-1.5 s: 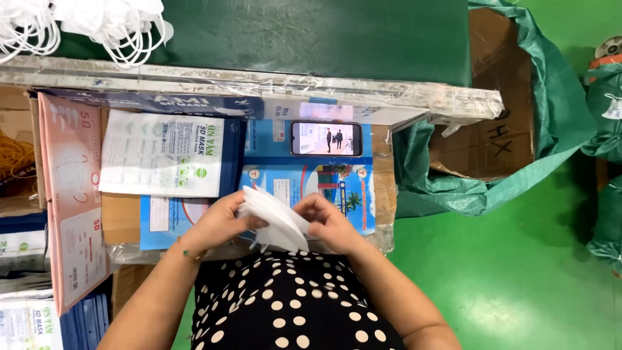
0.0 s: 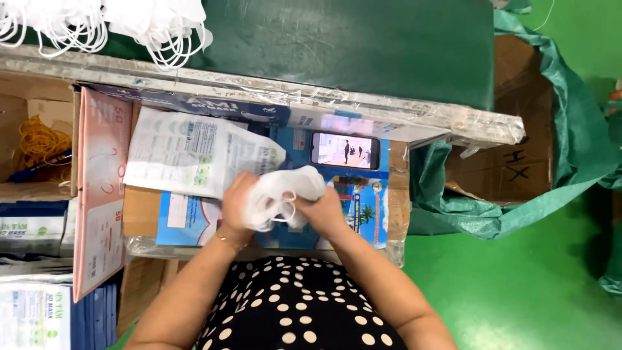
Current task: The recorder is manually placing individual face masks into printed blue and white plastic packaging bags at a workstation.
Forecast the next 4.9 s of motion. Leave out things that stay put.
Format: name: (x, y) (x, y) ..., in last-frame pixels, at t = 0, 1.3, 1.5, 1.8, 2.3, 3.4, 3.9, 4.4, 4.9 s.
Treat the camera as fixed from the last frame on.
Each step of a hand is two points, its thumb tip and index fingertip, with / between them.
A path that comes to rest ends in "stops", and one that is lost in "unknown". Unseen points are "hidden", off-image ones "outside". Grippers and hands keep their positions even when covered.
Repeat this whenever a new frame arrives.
stack of white face masks: (170, 24) (170, 24) (170, 24) (170, 24) (304, 83) (290, 208) (432, 267) (274, 232) (295, 188)
blue and white mask bag: (233, 157) (273, 229) (281, 227) (361, 137) (506, 57) hidden hidden hidden hidden
blue and white mask bag: hidden (191, 154) (191, 154) (191, 154) (191, 154) (191, 154) (187, 149) (189, 151) (239, 176)
left hand: (271, 188)/(266, 187) (288, 203)/(285, 192) (293, 208)/(293, 201) (272, 111)/(267, 79) (282, 113)/(286, 97) (273, 204)/(283, 174) (249, 170)/(244, 152) (254, 163)/(245, 166) (276, 198)/(269, 195)
right hand: (291, 197)/(294, 182) (300, 219)/(299, 200) (301, 212)/(300, 209) (370, 170)/(363, 177) (359, 182)/(370, 152) (296, 217)/(301, 185) (330, 211)/(325, 202) (299, 229)/(298, 213) (283, 206)/(282, 195)

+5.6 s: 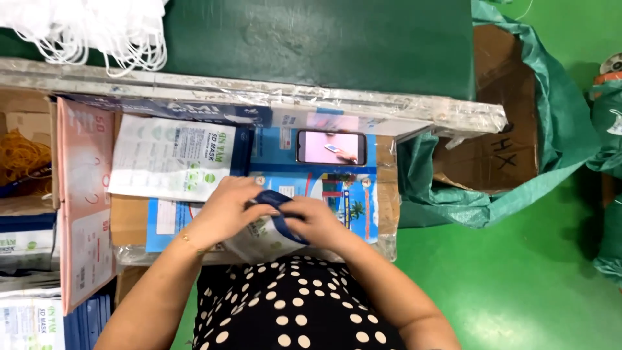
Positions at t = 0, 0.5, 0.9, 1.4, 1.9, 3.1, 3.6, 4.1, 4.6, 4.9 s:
stack of white face masks: (131, 27) (131, 27) (155, 15) (291, 106) (288, 205) (283, 226) (317, 191) (294, 205) hidden hidden
blue and white mask bag: (260, 229) (267, 230) (398, 114) (490, 68) hidden hidden hidden hidden hidden hidden
blue and white mask bag: (178, 158) (178, 158) (178, 158) (178, 158) (178, 158) (180, 160) (274, 183) (284, 218) (291, 224) (298, 229)
left hand: (276, 214)/(269, 203) (273, 211)/(259, 213) (217, 93)/(190, 43) (272, 124)/(276, 114) (273, 226)/(280, 174) (233, 164)/(225, 169) (287, 216)/(279, 217) (266, 200)/(267, 195) (275, 208)/(274, 198) (280, 216)/(280, 209)
right hand: (288, 224)/(281, 211) (295, 219)/(296, 216) (388, 170)/(369, 164) (332, 200)/(332, 175) (291, 226)/(303, 183) (293, 237)/(288, 220) (300, 198)/(307, 188) (290, 228)/(288, 212) (286, 228)/(286, 213) (290, 217)/(286, 211)

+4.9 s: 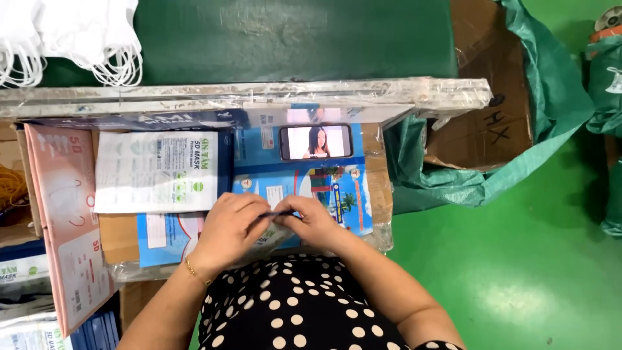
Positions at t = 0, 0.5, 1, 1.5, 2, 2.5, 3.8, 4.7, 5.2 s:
stack of white face masks: (95, 34) (95, 34) (105, 22) (267, 186) (280, 206) (284, 217) (275, 188) hidden hidden
blue and white mask bag: (267, 233) (262, 230) (400, 74) (438, 39) (438, 39) hidden hidden hidden hidden
blue and white mask bag: (161, 171) (161, 171) (161, 171) (161, 171) (161, 171) (161, 171) (196, 189) (222, 241) (207, 238)
left hand: (267, 219)/(267, 211) (261, 215)/(260, 209) (158, 70)/(100, 9) (248, 202)/(251, 180) (272, 225)/(278, 180) (262, 224)/(274, 194) (258, 204)/(255, 201) (255, 214)/(250, 212) (243, 204)/(240, 199)
right hand: (280, 218)/(276, 212) (282, 218)/(286, 212) (360, 171)/(352, 156) (297, 209)/(302, 169) (278, 232)/(284, 186) (286, 225)/(275, 209) (272, 210)/(267, 200) (270, 218)/(263, 209) (285, 215)/(287, 211)

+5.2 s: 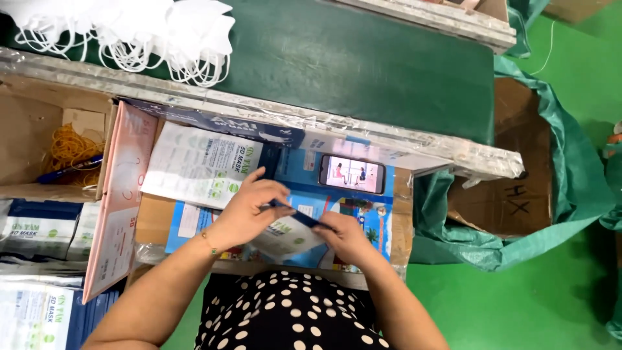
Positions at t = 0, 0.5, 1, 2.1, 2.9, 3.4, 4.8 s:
stack of white face masks: (197, 37) (212, 28) (310, 216) (405, 261) (314, 212) (304, 219) hidden
blue and white mask bag: (287, 233) (500, 110) (500, 110) (500, 110) (500, 110) hidden hidden
blue and white mask bag: (209, 167) (209, 167) (209, 167) (213, 167) (273, 176) (285, 228) (292, 237)
left hand: (287, 213)/(285, 208) (200, 41)/(196, 33) (285, 218)/(284, 170) (265, 191)/(261, 171) (292, 214)/(286, 211) (292, 219)/(289, 184) (287, 218)/(285, 215)
right hand: (315, 232)/(317, 229) (360, 210)/(354, 200) (317, 235)/(321, 210) (358, 236)/(350, 230) (305, 218)/(312, 203) (295, 241)/(290, 229) (308, 237)/(310, 233)

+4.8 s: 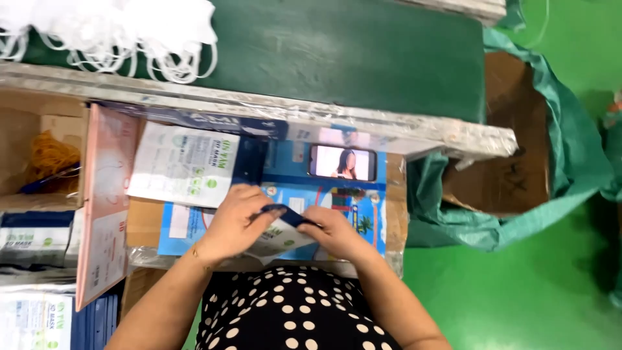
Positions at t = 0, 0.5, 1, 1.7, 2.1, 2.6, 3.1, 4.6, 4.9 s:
stack of white face masks: (177, 34) (174, 17) (288, 176) (294, 205) (291, 209) (374, 285) (282, 218) hidden hidden
blue and white mask bag: (275, 233) (441, 56) (441, 56) (441, 56) (441, 56) (441, 56) (441, 56) (441, 56) hidden
blue and white mask bag: (192, 165) (192, 165) (192, 165) (192, 165) (192, 165) (194, 161) (189, 166) (263, 237) (252, 227)
left hand: (275, 213)/(273, 210) (169, 35)/(164, 26) (285, 207)/(290, 185) (283, 216)/(294, 190) (283, 221)/(298, 191) (248, 180)/(242, 158) (237, 163)/(227, 167) (279, 225)/(275, 209) (278, 211)/(273, 199)
right hand: (300, 230)/(303, 225) (350, 197)/(343, 185) (315, 199)/(314, 182) (292, 226)/(299, 192) (299, 222)/(295, 208) (343, 236)/(331, 224) (302, 236)/(290, 224) (290, 239)/(285, 230) (292, 231)/(286, 214)

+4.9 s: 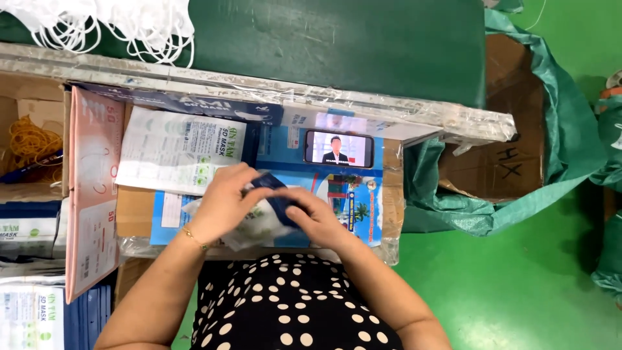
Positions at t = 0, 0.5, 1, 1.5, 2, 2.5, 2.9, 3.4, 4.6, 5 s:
stack of white face masks: (154, 21) (154, 21) (154, 21) (154, 21) outside (294, 162) (284, 195) (291, 212) (304, 186) (279, 199)
blue and white mask bag: (248, 214) (261, 234) (244, 236) (218, 233) (492, 14) stops
blue and white mask bag: (185, 151) (185, 151) (185, 151) (185, 151) (185, 151) (185, 151) (185, 151) (185, 151) (248, 177) (261, 206)
left hand: (273, 198)/(267, 186) (280, 216)/(275, 208) (260, 213)/(255, 208) (216, 206)/(217, 199) (179, 11)/outside (282, 185)/(280, 155) (266, 201)/(279, 162) (260, 198)/(271, 170) (280, 201)/(271, 202) (266, 187)/(266, 173)
right hand: (286, 218)/(280, 201) (283, 212)/(280, 204) (276, 209)/(273, 204) (272, 214)/(274, 211) (339, 190)/(330, 184) (304, 192)/(315, 154) (288, 211)/(288, 180) (310, 219)/(294, 205) (297, 185)/(304, 178) (273, 219)/(275, 208)

